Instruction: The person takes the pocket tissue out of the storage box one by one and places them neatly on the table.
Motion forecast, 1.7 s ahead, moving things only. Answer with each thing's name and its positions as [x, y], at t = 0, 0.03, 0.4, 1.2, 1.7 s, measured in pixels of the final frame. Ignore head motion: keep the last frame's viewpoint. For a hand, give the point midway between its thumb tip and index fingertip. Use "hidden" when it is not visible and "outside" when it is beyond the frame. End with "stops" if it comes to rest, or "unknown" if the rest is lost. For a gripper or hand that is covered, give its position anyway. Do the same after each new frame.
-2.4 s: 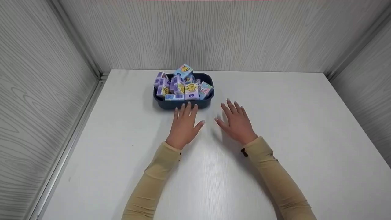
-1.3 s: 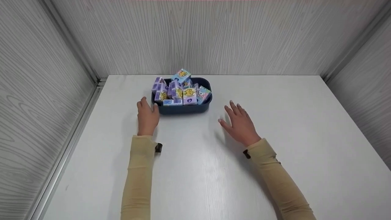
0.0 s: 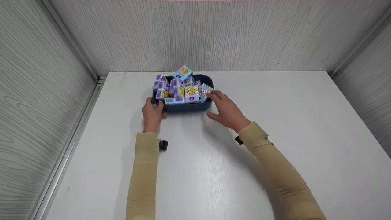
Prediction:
right hand: [204, 101] [203, 100] [192, 91] [187, 93] [188, 89]

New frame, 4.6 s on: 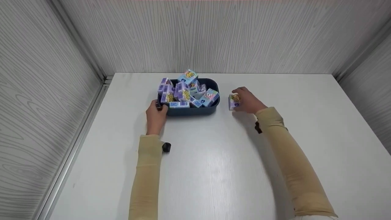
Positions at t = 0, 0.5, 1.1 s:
right hand: [230, 97] [212, 90] unknown

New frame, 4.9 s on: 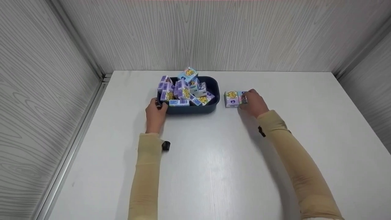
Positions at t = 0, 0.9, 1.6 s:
right hand: [239, 99] [223, 89] [181, 86]

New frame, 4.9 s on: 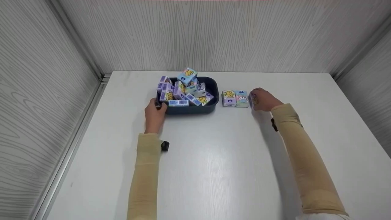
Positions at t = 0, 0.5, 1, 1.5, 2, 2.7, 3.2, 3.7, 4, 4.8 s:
blue tissue pack with yellow cartoon: [178, 103] [178, 103] [178, 103] [178, 103] [178, 103] [179, 103] [182, 101] [201, 87] [227, 84] [272, 94]
right hand: [250, 98] [247, 97] [235, 90] [204, 91] [182, 100] [178, 102] [183, 97] [202, 85] [228, 82] [271, 91]

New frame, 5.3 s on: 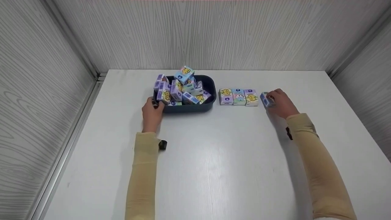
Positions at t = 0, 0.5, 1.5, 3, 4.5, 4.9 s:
right hand: [265, 100] [262, 99] [258, 97] [168, 86] [159, 91] [160, 88]

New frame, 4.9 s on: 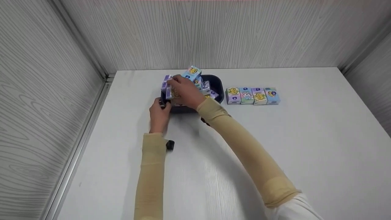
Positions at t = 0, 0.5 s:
purple tissue pack with yellow cartoon: [172, 91] [195, 79]
right hand: [167, 89] [188, 80]

